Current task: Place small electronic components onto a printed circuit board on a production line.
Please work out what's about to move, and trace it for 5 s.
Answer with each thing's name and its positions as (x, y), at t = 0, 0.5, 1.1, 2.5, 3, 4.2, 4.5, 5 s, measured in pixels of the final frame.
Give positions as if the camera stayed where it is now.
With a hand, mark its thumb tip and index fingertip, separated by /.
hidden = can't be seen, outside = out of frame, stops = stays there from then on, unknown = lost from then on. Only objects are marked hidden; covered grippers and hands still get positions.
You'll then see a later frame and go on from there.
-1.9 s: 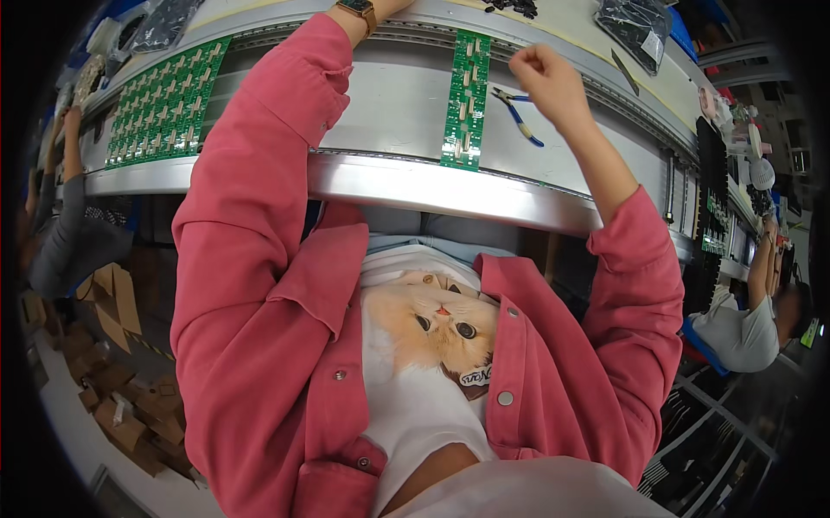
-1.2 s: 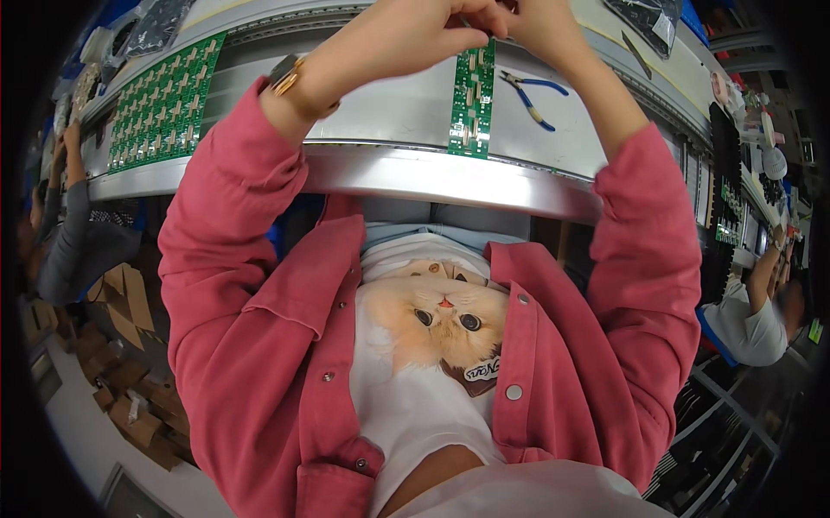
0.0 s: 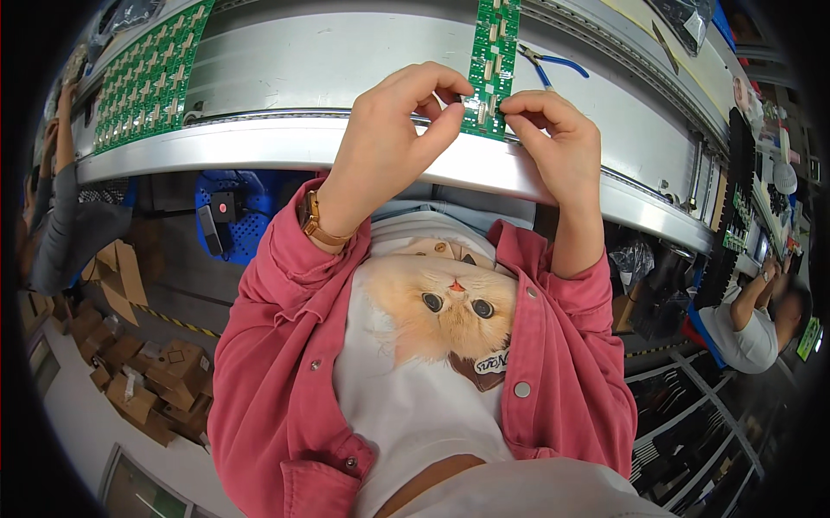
left hand: (452, 114)/(468, 91) (451, 116)/(466, 94) (454, 116)/(472, 91) (456, 114)/(466, 105) (450, 114)/(465, 102) outside outside (462, 84)/(474, 74)
right hand: (514, 123)/(506, 113) (514, 123)/(507, 109) (513, 123)/(504, 109) outside outside (517, 103)/(507, 97) (526, 84)/(515, 77) outside

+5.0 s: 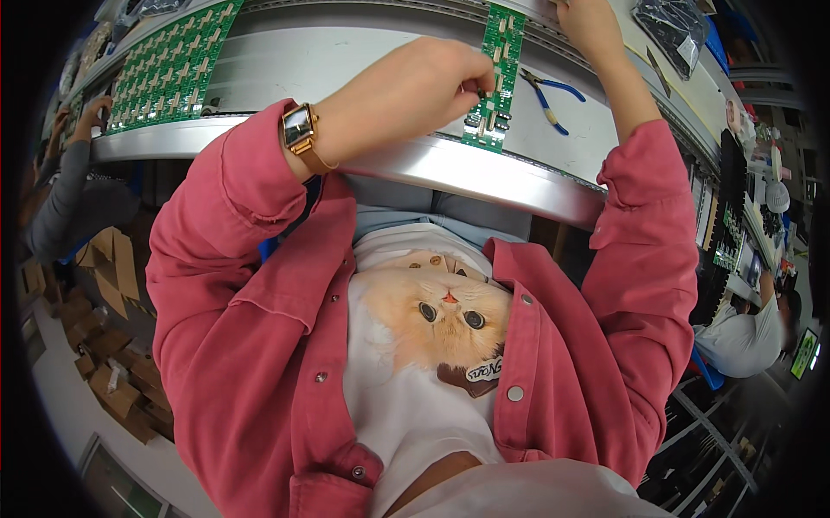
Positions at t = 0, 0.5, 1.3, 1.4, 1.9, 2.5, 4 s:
small black component: (481, 92) (479, 101) (475, 115) stops
small black component: hidden hidden (551, 21) (537, 22) (516, 79) (508, 86) (508, 92)
left hand: (469, 99)/(480, 91) (463, 130)/(469, 128) (448, 14)/(449, 7) outside outside outside (473, 77)/(476, 78)
right hand: (567, 15)/(564, 13) (570, 12)/(568, 14) (564, 21)/(550, 12) (540, 25)/(527, 11) (525, 87)/(511, 72) (524, 91)/(510, 81) (571, 5)/(570, 6)

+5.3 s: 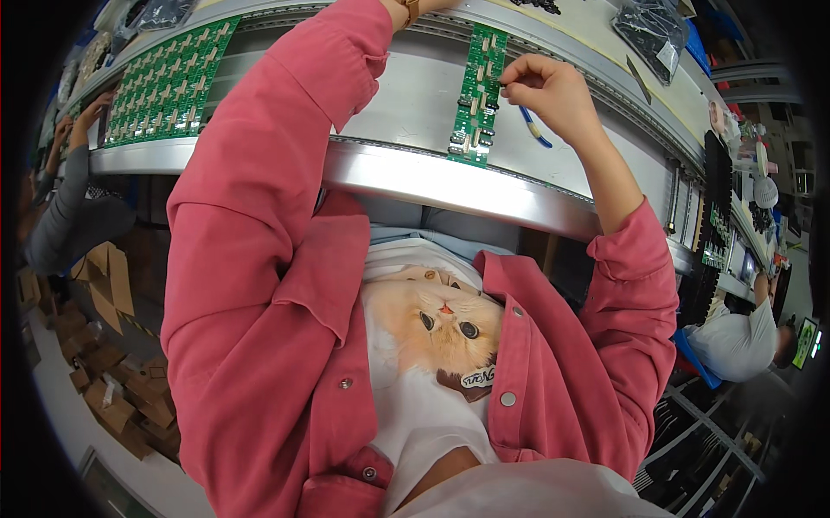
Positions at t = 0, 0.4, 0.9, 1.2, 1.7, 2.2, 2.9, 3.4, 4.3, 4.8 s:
small black component: (502, 85) (492, 99) stops
small black component: hidden hidden hidden hidden hidden (474, 77) (469, 97) (466, 107) stops
small black component: hidden hidden hidden hidden hidden hidden (518, 34) (509, 47) (504, 48) (499, 68)
left hand: outside outside outside outside outside (465, 74)/(472, 70) (462, 102)/(470, 97) (454, 110)/(460, 103) (457, 27)/(447, 23) outside
right hand: (508, 89)/(499, 79) (506, 101)/(496, 94) (508, 103)/(498, 97) (517, 81)/(504, 78) (545, 12)/(538, 5) (554, 17)/(547, 15) (526, 36)/(520, 28) (515, 50)/(502, 36) (510, 62)/(498, 45) (512, 76)/(501, 68)

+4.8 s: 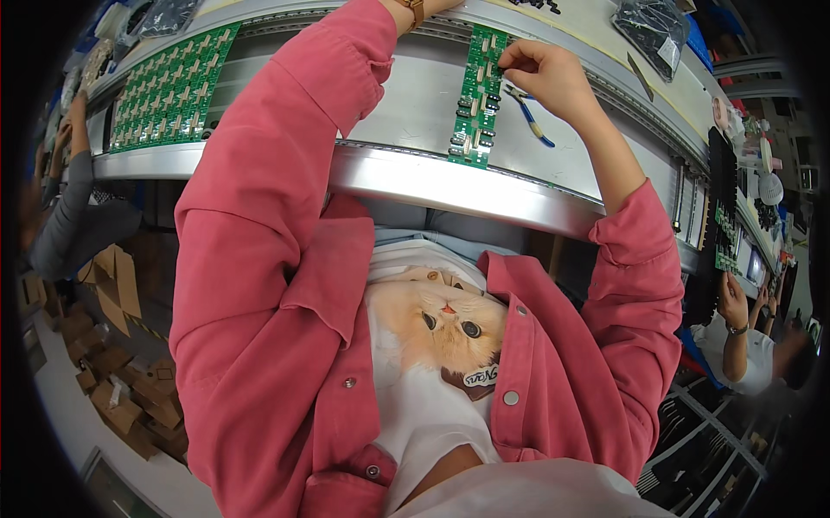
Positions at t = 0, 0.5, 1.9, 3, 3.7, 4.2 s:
left hand: outside outside (462, 66)/(465, 63) outside (460, 2)/outside (463, 62)/(468, 60)
right hand: (513, 76)/(503, 68) (509, 77)/(498, 72) (556, 19)/(550, 8) (509, 68)/(496, 60) (510, 63)/(500, 55) (559, 12)/outside

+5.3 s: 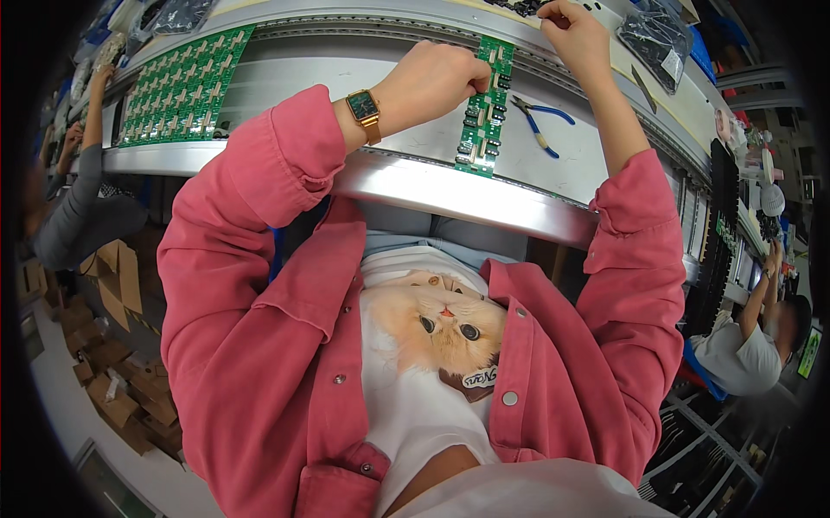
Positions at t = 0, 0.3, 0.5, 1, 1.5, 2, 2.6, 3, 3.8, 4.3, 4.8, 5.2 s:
small black component: hidden hidden hidden hidden hidden (478, 19) (488, 51) stops
small black component: hidden hidden hidden hidden hidden hidden hidden hidden (531, 15) (515, 40) (507, 51) (505, 52)
left hand: (469, 86)/(473, 84) (464, 67)/(467, 65) (457, 8)/(463, 4) outside outside (468, 25)/(477, 21) (475, 49)/(481, 46) (473, 50)/(478, 47) (474, 47)/(478, 47) outside/(480, 2) (471, 1)/(467, 2) (468, 3)/(468, 6)
right hand: (549, 27)/(543, 24) (525, 55)/(515, 48) (520, 64)/(509, 57) (520, 60)/(509, 50) (519, 61)/(510, 58) (527, 49)/(514, 42) (546, 18)/(536, 8) (541, 21)/(532, 11) (536, 22)/(528, 11) (522, 47)/(513, 36) (518, 52)/(508, 46) (517, 52)/(507, 46)

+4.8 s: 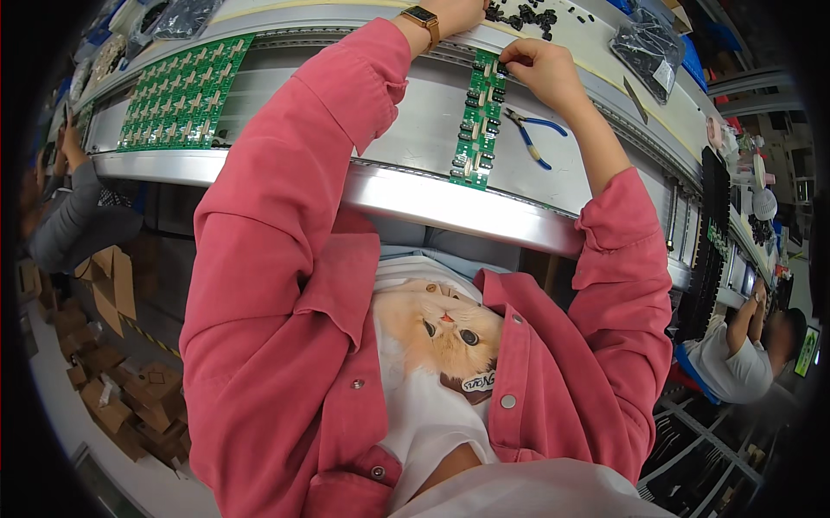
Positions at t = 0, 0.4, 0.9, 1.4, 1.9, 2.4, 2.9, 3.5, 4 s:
left hand: (466, 13)/(463, 14) (463, 15)/(463, 18) (462, 2)/(462, 1) (474, 70)/(480, 68) (470, 70)/(474, 70) (470, 69)/(472, 70) (460, 73)/(466, 66) (393, 146)/(396, 127) (381, 142)/(383, 131)

